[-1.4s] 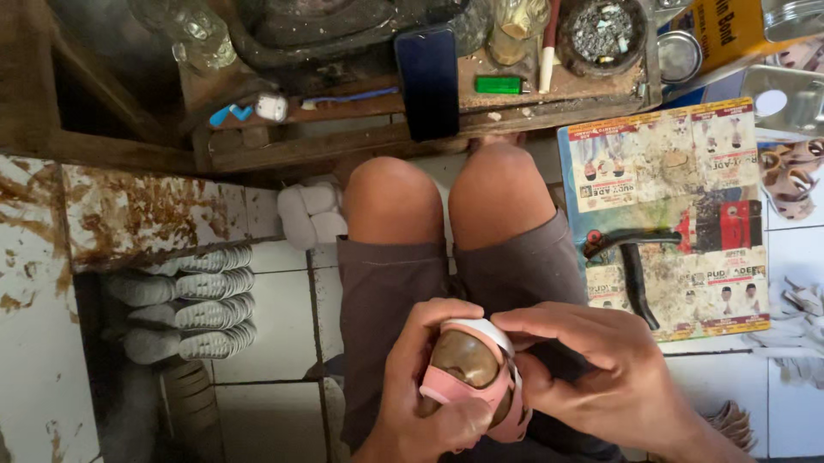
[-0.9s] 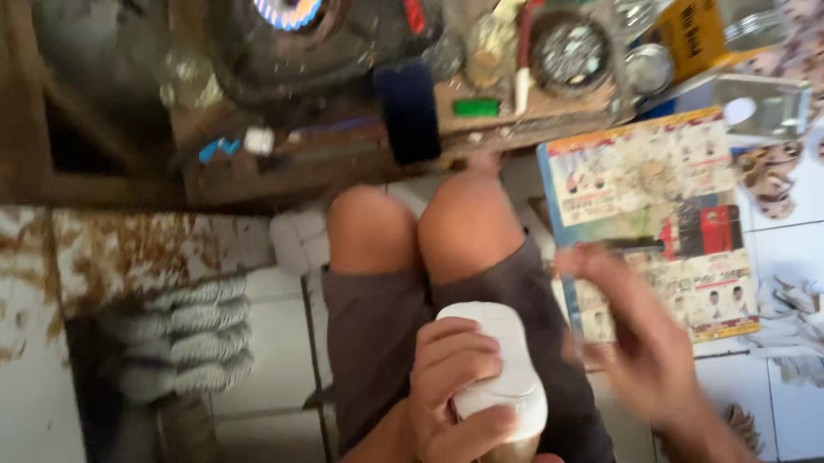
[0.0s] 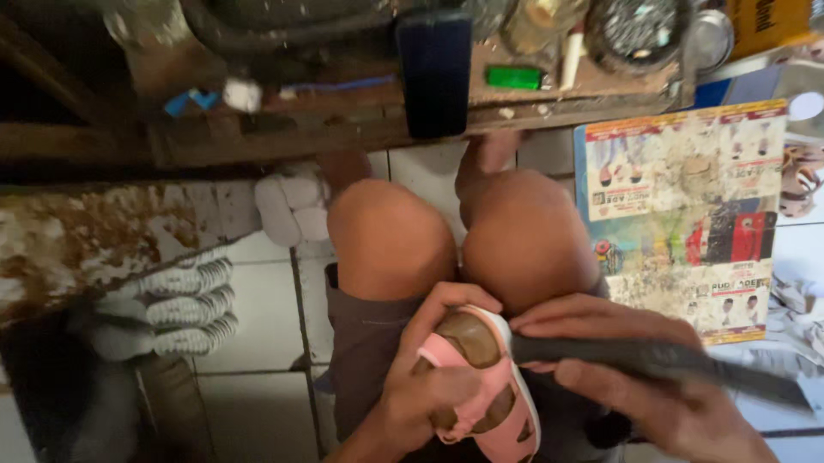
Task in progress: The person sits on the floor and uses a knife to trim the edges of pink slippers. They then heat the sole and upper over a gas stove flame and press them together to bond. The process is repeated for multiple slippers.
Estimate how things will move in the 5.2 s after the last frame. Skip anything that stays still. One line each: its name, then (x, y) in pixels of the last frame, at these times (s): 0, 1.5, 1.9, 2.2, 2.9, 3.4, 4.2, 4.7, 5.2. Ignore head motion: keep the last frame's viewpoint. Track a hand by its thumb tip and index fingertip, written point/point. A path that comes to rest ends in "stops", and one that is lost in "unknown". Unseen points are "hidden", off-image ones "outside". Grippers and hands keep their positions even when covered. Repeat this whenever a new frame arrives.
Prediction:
pink sandal with white sole on a last: (479, 383) (495, 387) outside (503, 407) (495, 388) (496, 381) (480, 382) (467, 376) (470, 379)
black metal shoemaking tool: (650, 367) outside (720, 451) (690, 383) (673, 357) (671, 450) (643, 462) (636, 430) (655, 408)
left hand: (464, 380)/(486, 311) (426, 339)/(461, 282) outside/(580, 436) outside/(512, 393) (497, 418)/(511, 348) (487, 377)/(492, 331) (471, 356)/(474, 335) (475, 366)/(475, 328) (478, 376)/(488, 346)
right hand: (559, 379)/(526, 348) outside/(576, 430) (706, 430)/(624, 408) (657, 390)/(577, 375) (616, 404)/(569, 375) outside/(564, 421) (576, 442)/(564, 394) (576, 419)/(557, 377) (578, 429)/(544, 385)

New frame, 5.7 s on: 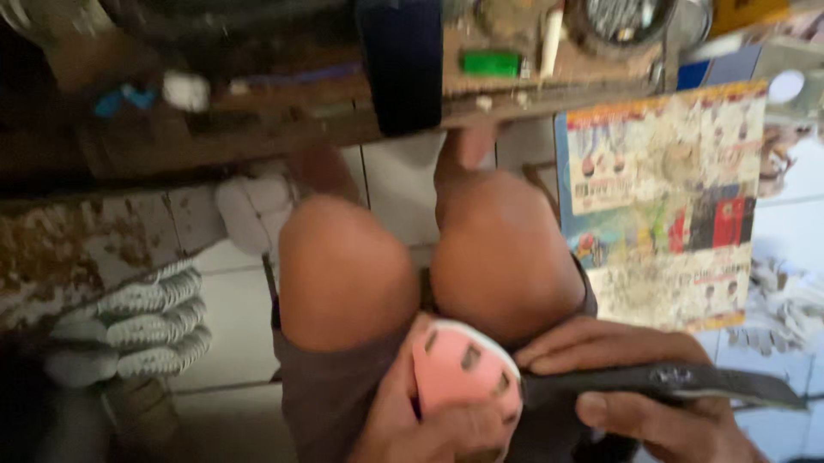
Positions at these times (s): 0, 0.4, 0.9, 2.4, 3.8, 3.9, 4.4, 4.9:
pink sandal with white sole on a last: (466, 383) (478, 393) (498, 405) (420, 317) (457, 358) (451, 349) (440, 380) (442, 379)
black metal shoemaking tool: (650, 386) (673, 366) (719, 329) outside (690, 433) (721, 434) outside (652, 436)
left hand: (489, 417)/(478, 347) (509, 434)/(492, 369) (529, 440)/(506, 375) (450, 314)/(360, 260) (506, 392)/(404, 303) (519, 389)/(414, 280) (422, 391)/(412, 287) (439, 400)/(443, 287)
right hand: (585, 408)/(550, 368) (611, 406)/(553, 370) (615, 406)/(559, 378) (574, 432)/(573, 383) (568, 411)/(546, 363) (579, 413)/(547, 371) (570, 431)/(540, 389) (562, 416)/(526, 379)

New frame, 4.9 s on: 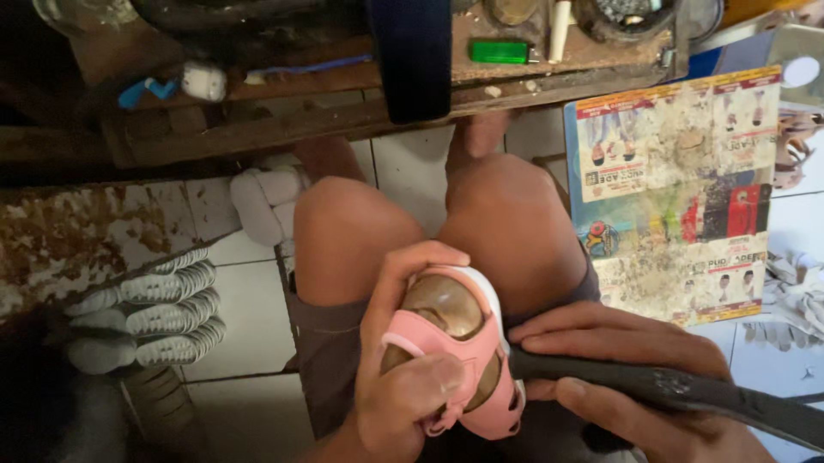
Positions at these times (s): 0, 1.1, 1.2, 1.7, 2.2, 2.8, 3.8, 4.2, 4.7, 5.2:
pink sandal with white sole on a last: (453, 350) (464, 359) (461, 358) (534, 378) (611, 377) outside (659, 281) (679, 294) outside (486, 386)
black metal shoemaking tool: (663, 390) (663, 345) (662, 351) (680, 255) (641, 252) stops
left hand: (450, 368)/(453, 263) (477, 374)/(466, 287) (474, 385)/(471, 295) outside/(506, 283) outside/(607, 286) outside/(692, 419) (668, 298)/(672, 216) (695, 340)/(692, 247) outside/(724, 432) (491, 452)/(434, 278)
right hand: (573, 390)/(537, 355) (590, 361)/(545, 327) (578, 376)/(544, 331) (637, 240)/(617, 210) (606, 312)/(636, 234) outside/(629, 327) (722, 376)/(813, 204) (675, 302)/(690, 208) outside/(661, 392) (583, 407)/(521, 307)

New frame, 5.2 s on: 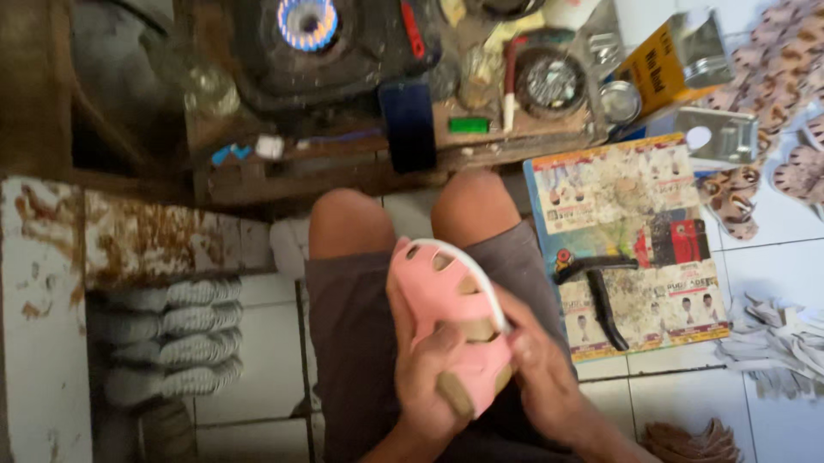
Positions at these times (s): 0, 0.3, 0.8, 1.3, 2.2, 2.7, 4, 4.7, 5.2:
pink sandal with white sole on a last: (453, 322) (484, 327) (510, 327) (537, 286) (675, 270) (685, 168) (448, 331) (437, 303) (208, 439)
left hand: (448, 335)/(418, 249) (497, 333)/(448, 283) (540, 336)/(468, 287) (552, 328)/(475, 246) (496, 304)/(500, 275) (552, 238)/(550, 211) (428, 352)/(440, 270) (406, 322)/(395, 231) outside/(115, 399)
right hand: (520, 332)/(484, 284) (538, 402)/(512, 291) (518, 374)/(512, 302) (589, 362)/(569, 284) (681, 292)/(721, 294) (688, 216)/(655, 188) (504, 314)/(459, 259) (526, 333)/(484, 281) (315, 353)/(286, 320)

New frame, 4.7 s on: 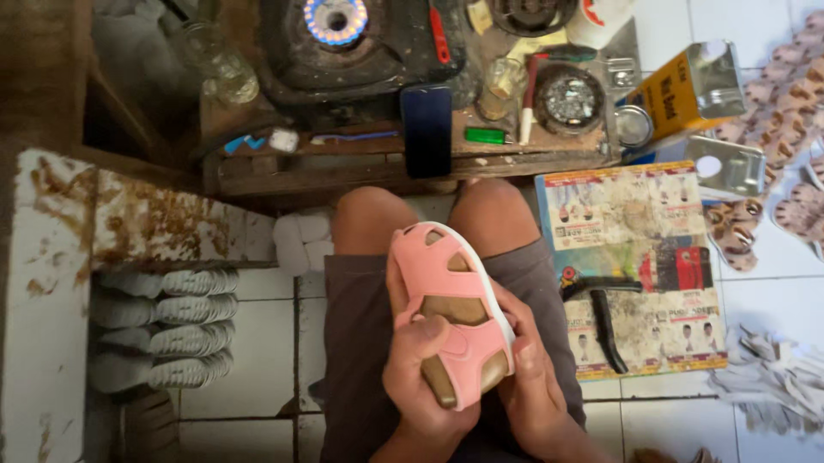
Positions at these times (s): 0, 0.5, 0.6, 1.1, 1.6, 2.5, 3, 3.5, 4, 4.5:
pink sandal with white sole on a last: (451, 313) (212, 432) outside outside outside outside hidden hidden hidden hidden
pink sandal upper on a last: hidden outside outside outside (342, 329) (389, 254) (474, 108) (496, 128) (468, 131) (447, 132)
white rubber sole: hidden hidden hidden hidden hidden hidden hidden (308, 233) (272, 234) outside
left hand: (424, 329)/(415, 237) outside/(122, 384) outside outside outside outside (307, 211)/(285, 194) (316, 237)/(267, 234) (288, 227)/(294, 232) (291, 42)/outside
right hand: (539, 349)/(497, 294) (324, 353)/(294, 317) (265, 414)/(239, 369) outside (293, 352)/(276, 302) (380, 214)/(360, 217) (508, 67)/(454, 84) (538, 98)/(484, 91) (510, 96)/(454, 97) (483, 97)/(439, 96)

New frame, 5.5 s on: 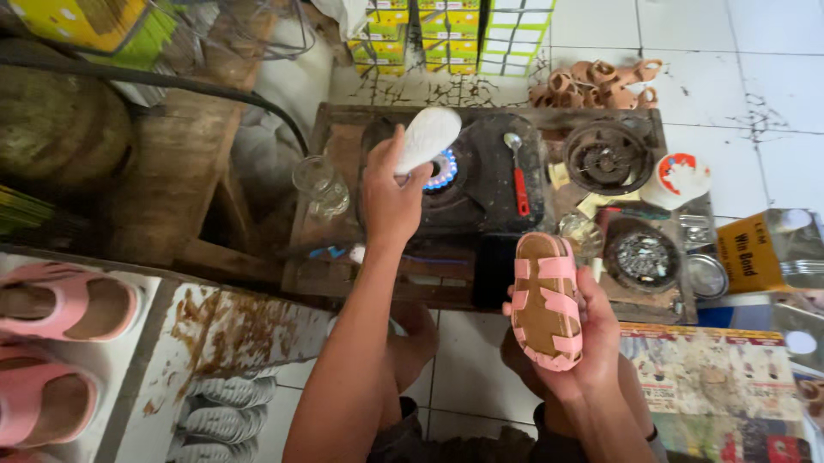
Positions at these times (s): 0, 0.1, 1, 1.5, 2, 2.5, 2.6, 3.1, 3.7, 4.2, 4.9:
pink sandal upper on a last: (547, 302) (550, 302) (410, 117) (426, 148) (417, 145) (569, 338) (596, 403) outside outside outside outside
white rubber sole: (425, 140) (425, 149) (449, 328) (461, 304) (457, 292) (452, 329) (459, 372) outside (482, 460) outside outside
left hand: (426, 163)/(398, 123) (431, 174)/(393, 129) (427, 279)/(463, 277) (420, 269)/(466, 259) (418, 266)/(452, 249) (400, 299)/(442, 271) (402, 335)/(451, 300) (455, 454)/(481, 399) (465, 457)/(482, 410) outside/(493, 446) outside
right hand: (587, 271)/(535, 263) (589, 271)/(540, 262) (396, 116)/(419, 104) (417, 147)/(439, 137) (400, 139)/(422, 137) (626, 302)/(547, 290) (650, 387)/(572, 353) outside/(572, 454) outside/(551, 454) outside outside

